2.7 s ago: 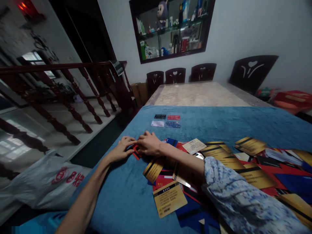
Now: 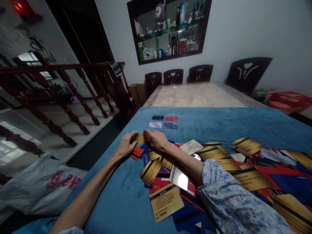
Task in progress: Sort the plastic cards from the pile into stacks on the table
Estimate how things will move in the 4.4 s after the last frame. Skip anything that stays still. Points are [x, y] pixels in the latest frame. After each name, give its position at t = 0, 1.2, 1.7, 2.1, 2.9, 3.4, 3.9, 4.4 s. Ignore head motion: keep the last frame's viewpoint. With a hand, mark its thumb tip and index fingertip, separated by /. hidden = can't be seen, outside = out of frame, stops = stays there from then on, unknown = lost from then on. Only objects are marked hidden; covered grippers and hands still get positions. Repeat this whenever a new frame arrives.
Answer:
gold plastic card: [140, 138] [145, 131] [167, 126] [182, 125] [188, 125] stops
left hand: [136, 142]/[139, 135] [141, 138]/[144, 128] [162, 132]/[164, 123] [176, 131]/[178, 122] [182, 130]/[183, 125] [182, 130]/[183, 125] [182, 130]/[182, 126] [174, 128]/[177, 122]
right hand: [151, 140]/[145, 133] [155, 136]/[151, 129] [175, 132]/[172, 125] [189, 131]/[185, 124] [193, 130]/[191, 125] stops

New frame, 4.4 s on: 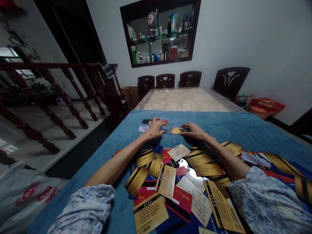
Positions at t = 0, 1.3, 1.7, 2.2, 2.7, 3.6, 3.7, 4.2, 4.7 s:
red plastic card: [116, 153] [116, 153] [115, 160] [116, 157] [119, 151] [122, 147] [123, 146] [124, 139] [150, 125]
left hand: [164, 132]/[167, 127] [118, 154]/[120, 150] [113, 165]/[123, 153] [116, 161]/[121, 154] [117, 151]/[123, 146] [117, 152]/[124, 140] [119, 150]/[123, 139] [122, 145]/[124, 133] [146, 132]/[149, 121]
right hand: [182, 133]/[180, 128] [127, 154]/[127, 152] [120, 169]/[126, 158] [120, 164]/[125, 160] [129, 149]/[129, 152] [135, 147]/[128, 140] [135, 146]/[128, 140] [136, 142]/[131, 134] [158, 129]/[155, 122]

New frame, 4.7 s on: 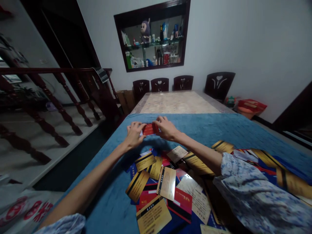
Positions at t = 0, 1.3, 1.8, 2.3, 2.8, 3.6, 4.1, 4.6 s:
red plastic card: [149, 129] [172, 125] stops
left hand: [145, 135]/[147, 125] [167, 129]/[169, 126] [167, 129]/[168, 127] [167, 128]/[168, 128] [168, 129]/[169, 127] [167, 136]/[169, 135] [168, 135]/[169, 136] [166, 138]/[169, 136]
right hand: [156, 133]/[153, 125] [179, 127]/[175, 124] [179, 126]/[176, 126] [178, 126]/[175, 126] [178, 127]/[176, 125] [178, 136]/[177, 134] [178, 136]/[176, 132] [179, 137]/[175, 135]

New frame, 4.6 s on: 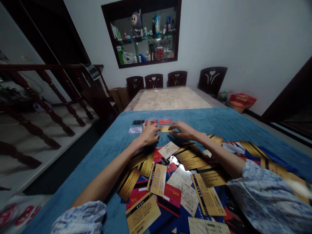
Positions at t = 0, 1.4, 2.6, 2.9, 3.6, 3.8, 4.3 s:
cream card with printed text: [169, 150] [170, 149] [163, 139] [164, 138] [164, 136] [164, 133] [172, 126]
left hand: [158, 135]/[161, 133] [168, 154]/[165, 156] [157, 141]/[163, 138] [156, 142]/[161, 135] [159, 143]/[161, 133] [160, 141]/[162, 131] [169, 131]/[170, 123]
right hand: [171, 133]/[168, 131] [173, 152]/[169, 147] [174, 140]/[166, 134] [173, 140]/[166, 135] [173, 141]/[166, 132] [173, 139]/[167, 130] [182, 129]/[177, 124]

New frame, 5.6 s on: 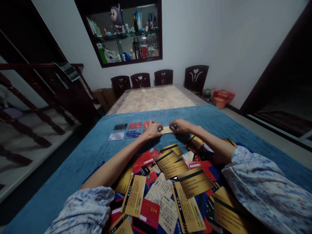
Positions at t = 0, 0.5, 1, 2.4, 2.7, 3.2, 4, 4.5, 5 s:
cream card with printed text: [166, 130] [167, 131] [166, 131] [162, 141] stops
gold card with black stripe: [171, 150] [171, 150] [171, 150] [171, 150] [165, 153] [166, 154] [162, 150] [160, 146] [155, 138]
left hand: [162, 135]/[162, 131] [162, 135]/[162, 133] [161, 135]/[162, 134] [161, 172]/[166, 165] [160, 172]/[165, 165] [160, 173]/[170, 166] [150, 151]/[154, 153] [149, 149]/[152, 153] [147, 147]/[151, 148]
right hand: [174, 132]/[170, 129] [175, 132]/[170, 130] [174, 132]/[170, 130] [184, 156]/[167, 155] [183, 156]/[167, 155] [179, 156]/[167, 156] [173, 153]/[172, 154] [170, 149]/[171, 151] [162, 137]/[161, 137]

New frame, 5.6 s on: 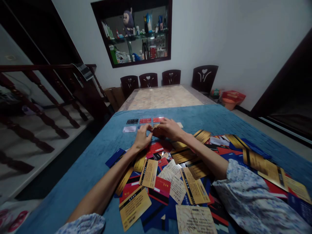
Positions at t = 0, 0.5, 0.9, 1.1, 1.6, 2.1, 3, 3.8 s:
gold card with black stripe: [157, 131] [156, 132] [154, 134] [154, 133] [155, 129] [158, 124] [159, 126] [159, 126]
left hand: [151, 133]/[153, 130] [148, 135]/[152, 130] [146, 138]/[151, 131] [147, 138]/[151, 131] [149, 135]/[151, 127] [153, 129]/[154, 124] [153, 131]/[154, 130] [153, 130]/[156, 129]

